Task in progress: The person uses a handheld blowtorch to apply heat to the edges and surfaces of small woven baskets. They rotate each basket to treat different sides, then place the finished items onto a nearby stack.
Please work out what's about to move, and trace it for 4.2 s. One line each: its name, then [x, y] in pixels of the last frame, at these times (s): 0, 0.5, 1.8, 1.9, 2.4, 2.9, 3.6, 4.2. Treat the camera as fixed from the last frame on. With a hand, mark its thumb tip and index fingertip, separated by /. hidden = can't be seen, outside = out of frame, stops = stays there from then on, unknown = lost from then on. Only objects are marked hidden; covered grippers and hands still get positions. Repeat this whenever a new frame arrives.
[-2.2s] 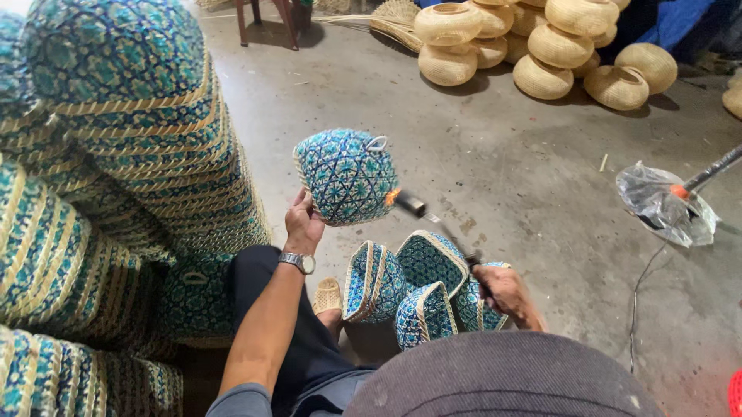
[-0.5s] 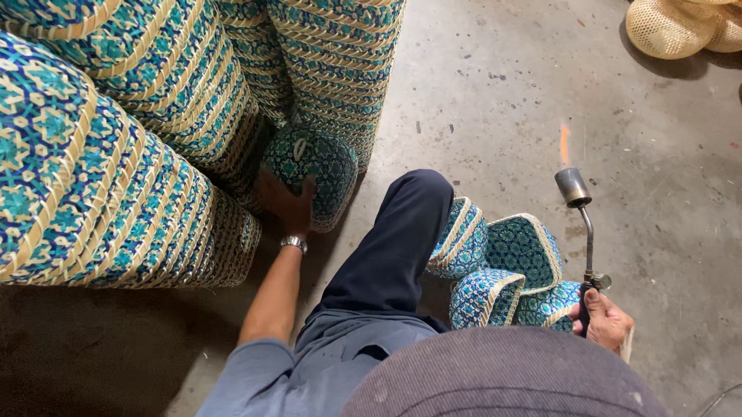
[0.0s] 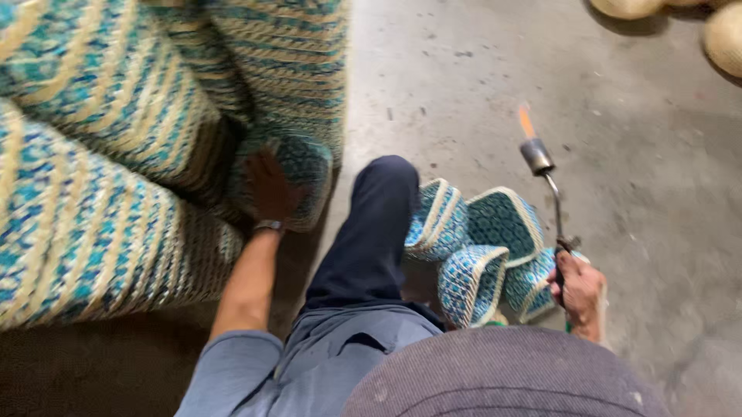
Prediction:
handheld blowtorch: [556, 206] [592, 241] [520, 231] [525, 231] [538, 224] [567, 231] [551, 227] [559, 229]
blue woven basket with loop handle: [423, 217] [423, 217] [459, 226] [459, 217] [449, 149] [438, 128] [450, 83] [456, 81]
left hand: [313, 186]/[260, 148] [446, 212]/[438, 183] [452, 240]/[448, 248] [437, 230]/[430, 237] [423, 112]/[412, 122] [385, 82]/[388, 109] [389, 97]/[420, 94] [394, 89]/[412, 91]
right hand: [564, 253]/[553, 271] [564, 284]/[560, 292] [492, 257]/[506, 271] [498, 260]/[509, 272] [548, 283]/[544, 281] [580, 293]/[572, 296] [565, 290]/[553, 292] [569, 291]/[560, 306]

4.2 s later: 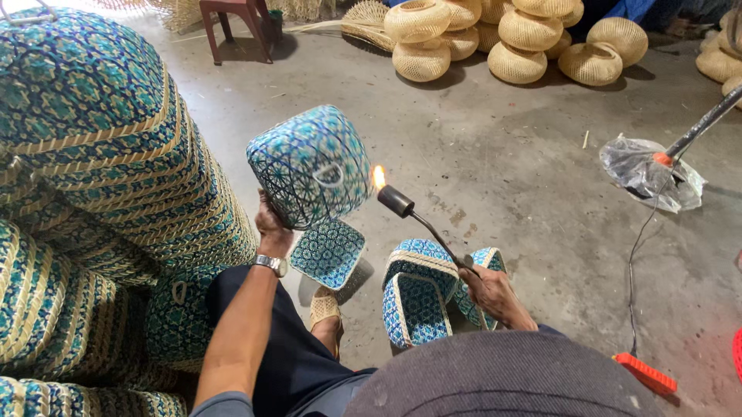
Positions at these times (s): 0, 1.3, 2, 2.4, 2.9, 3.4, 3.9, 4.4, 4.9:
handheld blowtorch: [431, 231] [424, 221] [410, 226] [405, 236] [420, 234] [434, 220] [424, 240] [418, 223] [430, 218]
blue woven basket with loop handle: [308, 166] [323, 203] [341, 205] [327, 196] [324, 195] [326, 192] [307, 172] [315, 182] [323, 166]
left hand: [260, 194]/[277, 188] [288, 187]/[283, 201] [315, 214]/[320, 213] [309, 209]/[311, 203] [288, 209]/[297, 200] [278, 192]/[289, 189] [256, 191]/[269, 189] [317, 213]/[320, 211] [320, 225]/[318, 223]
right hand: [464, 272]/[470, 288] [464, 254]/[472, 274] [444, 257]/[449, 263] [442, 267]/[451, 271] [454, 267]/[460, 274] [476, 255]/[480, 276] [464, 270]/[476, 290] [454, 258]/[462, 270] [461, 251]/[481, 267]

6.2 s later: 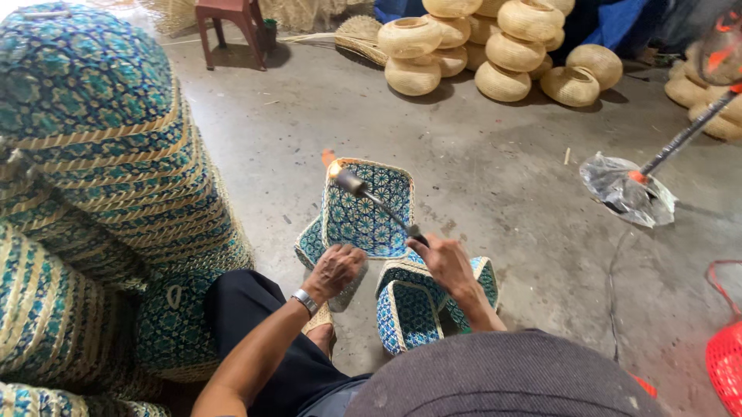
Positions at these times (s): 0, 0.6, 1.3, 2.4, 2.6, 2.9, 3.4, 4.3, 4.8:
handheld blowtorch: [386, 210] [469, 203] [439, 205] [378, 231] [394, 243] [377, 231] [381, 237] [373, 252] [406, 238]
blue woven basket with loop handle: [368, 208] [388, 228] [389, 268] [353, 238] [350, 231] [354, 228] [345, 212] [342, 212] [326, 199]
left hand: [353, 264]/[360, 257] [403, 294]/[403, 268] [343, 275]/[349, 273] [330, 261]/[323, 248] [328, 260]/[321, 249] [335, 261]/[327, 252] [331, 257]/[317, 242] [331, 255]/[319, 243] [316, 243]/[305, 236]
right hand: [412, 242]/[425, 251] [446, 245]/[452, 260] [453, 245]/[456, 246] [408, 265]/[411, 260] [413, 271]/[415, 269] [399, 263]/[403, 261] [400, 267]/[409, 267] [394, 276]/[395, 271] [429, 275]/[435, 275]

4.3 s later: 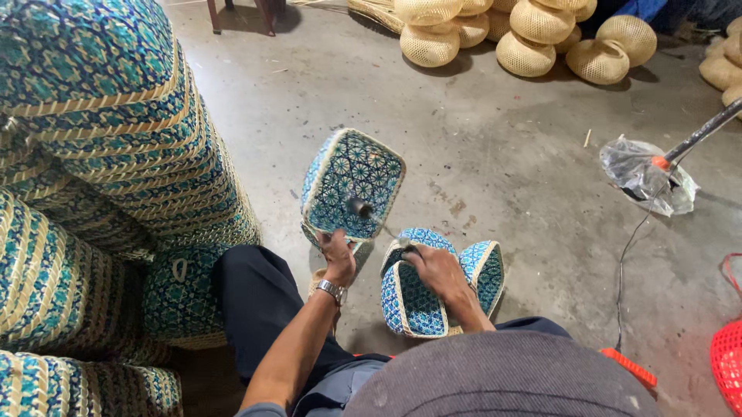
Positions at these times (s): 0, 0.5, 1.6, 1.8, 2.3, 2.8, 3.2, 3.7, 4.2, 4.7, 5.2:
handheld blowtorch: [385, 228] [420, 215] [437, 213] [435, 211] [433, 200] [413, 205] [453, 219] [468, 205] [464, 195] [442, 193] [436, 195]
blue woven basket with loop handle: [354, 185] [338, 172] [339, 162] [346, 168] [360, 193] [358, 206] [337, 193] [318, 151] [186, 181] [143, 253] [162, 268]
left hand: [342, 229]/[330, 217] [327, 217]/[316, 209] [306, 181]/[307, 174] [309, 174]/[311, 170] [329, 181]/[320, 170] [325, 185]/[325, 175] [291, 181]/[293, 182] [309, 202]/[308, 202] [192, 256]/[189, 256] [150, 289]/[79, 301] [159, 315]/[143, 296]
right hand: [406, 253]/[407, 248] [442, 254]/[449, 254] [464, 254]/[464, 248] [461, 249]/[464, 250] [453, 240]/[455, 240] [446, 249]/[447, 248] [495, 262]/[488, 270] [493, 250]/[488, 263] [480, 240]/[480, 254] [463, 235]/[464, 251] [459, 236]/[458, 241]

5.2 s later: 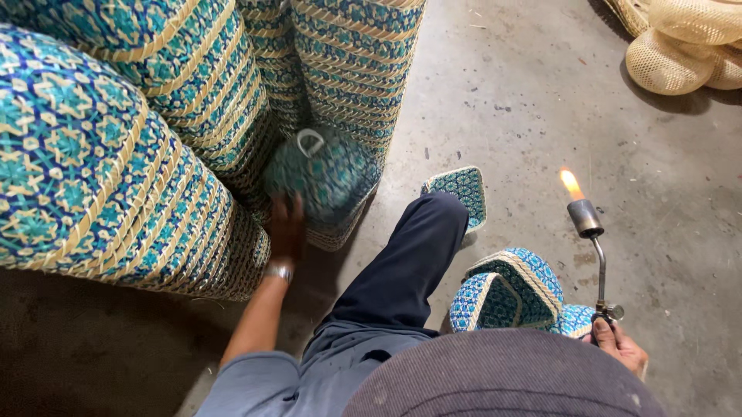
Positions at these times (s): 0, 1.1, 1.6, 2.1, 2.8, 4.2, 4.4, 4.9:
handheld blowtorch: [601, 263] [591, 264] [586, 264] [591, 261] [612, 274] [610, 300] [528, 292] [558, 294]
blue woven basket with loop handle: [321, 176] [323, 187] [313, 194] [312, 192] [293, 202] stops
blue woven basket: [460, 196] [460, 196] [460, 196] [460, 196] [460, 196] [498, 169] [497, 157] [493, 173]
left hand: [298, 210]/[298, 190] [325, 154]/[327, 147] [331, 183]/[291, 143] [335, 177]/[297, 134] [402, 195]/[396, 159] [468, 201]/[462, 201] [464, 192]/[461, 189] [454, 202]/[451, 192]
right hand: [599, 320]/[592, 322] [592, 323]/[583, 325] [587, 319]/[578, 322] [590, 317]/[579, 325] [599, 323]/[588, 328] [568, 334]/[566, 332] [533, 349]/[532, 339] [554, 348]/[556, 338]

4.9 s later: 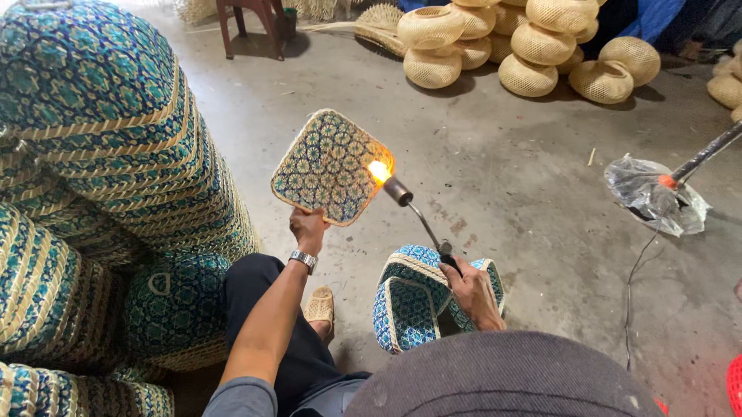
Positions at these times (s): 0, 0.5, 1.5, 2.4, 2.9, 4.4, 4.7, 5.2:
handheld blowtorch: [424, 225] [434, 208] [445, 214] [420, 220] [415, 224] [418, 230] [426, 232] [447, 233]
blue woven basket: [333, 167] [353, 178] [356, 196] [383, 215] [394, 215] [367, 217] [350, 217] [347, 213]
left hand: [322, 207]/[316, 201] [328, 209]/[326, 208] [315, 197]/[311, 190] [341, 213]/[337, 210] [357, 223]/[352, 222] [330, 217]/[326, 211] [314, 205]/[317, 198] [303, 206]/[300, 200]
right hand: [444, 264]/[444, 257] [451, 255]/[452, 248] [474, 255]/[468, 261] [443, 259]/[443, 254] [427, 259]/[431, 259] [446, 273]/[442, 268] [460, 275]/[453, 279] [484, 275]/[478, 286]

